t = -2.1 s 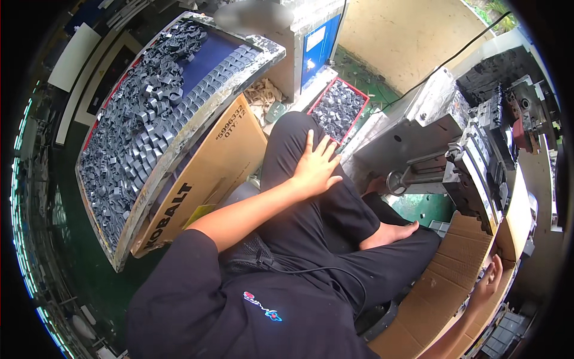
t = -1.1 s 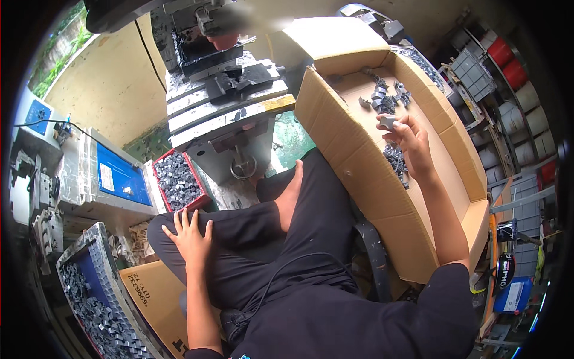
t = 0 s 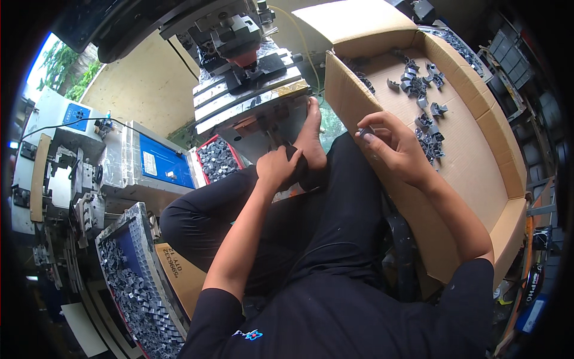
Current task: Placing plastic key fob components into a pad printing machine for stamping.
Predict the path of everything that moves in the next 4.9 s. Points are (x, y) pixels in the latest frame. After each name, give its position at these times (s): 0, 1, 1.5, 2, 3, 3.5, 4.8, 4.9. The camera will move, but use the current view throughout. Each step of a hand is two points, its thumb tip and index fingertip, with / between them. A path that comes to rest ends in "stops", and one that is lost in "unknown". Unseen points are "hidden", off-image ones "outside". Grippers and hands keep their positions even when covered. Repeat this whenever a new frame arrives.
gray plastic key fob cover: (366, 133) (369, 152) (260, 67) (261, 71) (294, 43) stops
left hand: (302, 150)/(283, 156) (304, 150)/(285, 156) (306, 148)/(290, 147) (295, 152)/(280, 149) (122, 264)/(126, 259) (141, 280)/(138, 276) stops
right hand: (369, 139)/(363, 126) (369, 163)/(364, 149) (266, 69)/(257, 61) (261, 75)/(263, 64) (313, 32)/(295, 30) (314, 24)/(298, 25) (333, 21)/(323, 19) (333, 21)/(323, 17)

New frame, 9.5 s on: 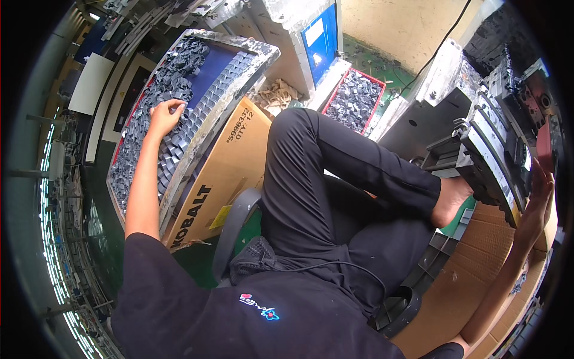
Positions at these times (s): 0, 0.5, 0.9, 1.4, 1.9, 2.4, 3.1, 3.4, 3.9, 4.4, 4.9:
gray plastic key fob cover: (526, 158) (526, 158) (526, 158) (526, 158) (526, 158) (526, 158) (526, 158) (526, 158) (526, 158) (528, 158) (477, 195)
gray plastic key fob cover: hidden hidden hidden hidden hidden hidden hidden hidden (525, 265) (539, 169) (519, 151)
left hand: (187, 107)/(184, 104) (182, 117)/(178, 115) (182, 118)/(178, 116) (186, 119)/(181, 115) (189, 106)/(188, 103) (275, 112)/(275, 100) (344, 133)/(336, 111) (332, 127)/(331, 112) (480, 131)/(488, 113) (511, 158)/(518, 130) (449, 214)/(476, 166)
right hand: (549, 188)/(544, 167) (550, 185)/(544, 161) (550, 185)/(543, 161) (550, 186)/(543, 162) (550, 187)/(543, 162) (551, 186)/(545, 164) (487, 271)/(491, 259) (478, 287)/(480, 283) (530, 266)/(528, 259) (539, 180)/(541, 166) (521, 161)/(526, 152)

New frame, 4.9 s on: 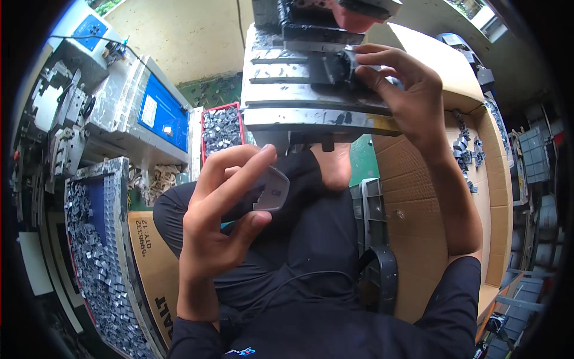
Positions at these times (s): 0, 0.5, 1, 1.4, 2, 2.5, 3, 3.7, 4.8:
gray plastic key fob cover: (272, 189) (253, 222) (233, 190) hidden hidden hidden hidden hidden hidden
left hand: (283, 215)/(274, 148) (264, 258)/(267, 184) (242, 205)/(236, 152) (222, 159)/(213, 156) (214, 156)/(213, 153) (214, 156)/(213, 153) (214, 156)/(212, 153) (214, 156)/(212, 153) (346, 78)/(331, 48)
right hand: (362, 71)/(359, 58) (370, 70)/(364, 57) (358, 95)/(363, 63) (353, 131)/(367, 72) (341, 146)/(364, 81) (337, 145)/(365, 82) (336, 146)/(365, 83) (338, 146)/(366, 84) (431, 134)/(431, 128)

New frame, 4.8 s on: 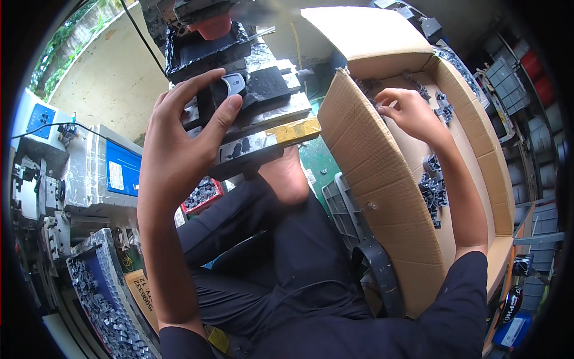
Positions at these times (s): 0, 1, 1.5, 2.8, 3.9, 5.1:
gray plastic key fob cover: (234, 84) (234, 84) (234, 84) (234, 84) (234, 84) (180, 295)
gray plastic key fob cover: hidden hidden hidden hidden (349, 79) (256, 69)
left hand: (237, 101)/(219, 75) (235, 98)/(221, 75) (235, 99)/(221, 76) (239, 102)/(214, 80) (234, 104)/(217, 78) (187, 303)/(184, 266)
right hand: (380, 109)/(379, 102) (380, 113)/(379, 110) (384, 115)/(385, 117) (389, 113)/(389, 114) (363, 86)/(351, 63) (276, 68)/(266, 65)

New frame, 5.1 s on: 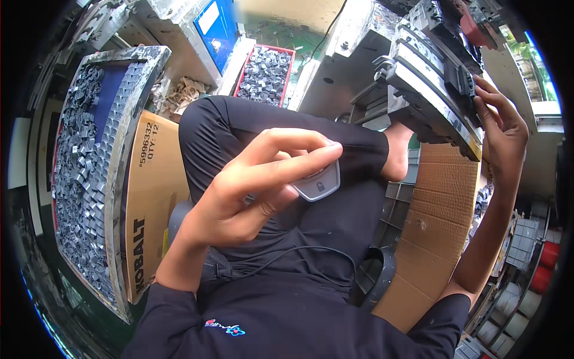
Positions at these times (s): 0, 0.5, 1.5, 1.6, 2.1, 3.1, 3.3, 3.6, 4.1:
gray plastic key fob cover: (317, 181) (317, 186) (278, 115) (276, 114) (264, 114) (260, 115) stops
left hand: (296, 195)/(329, 150) (300, 215)/(329, 161) (271, 119)/(277, 102) (267, 117)/(274, 101) (252, 115)/(263, 101) (247, 116)/(258, 102) stops
right hand: (479, 99)/(474, 90) (476, 94)/(474, 97) (443, 135)/(475, 101) (442, 135)/(475, 101) (439, 133)/(474, 103) stops

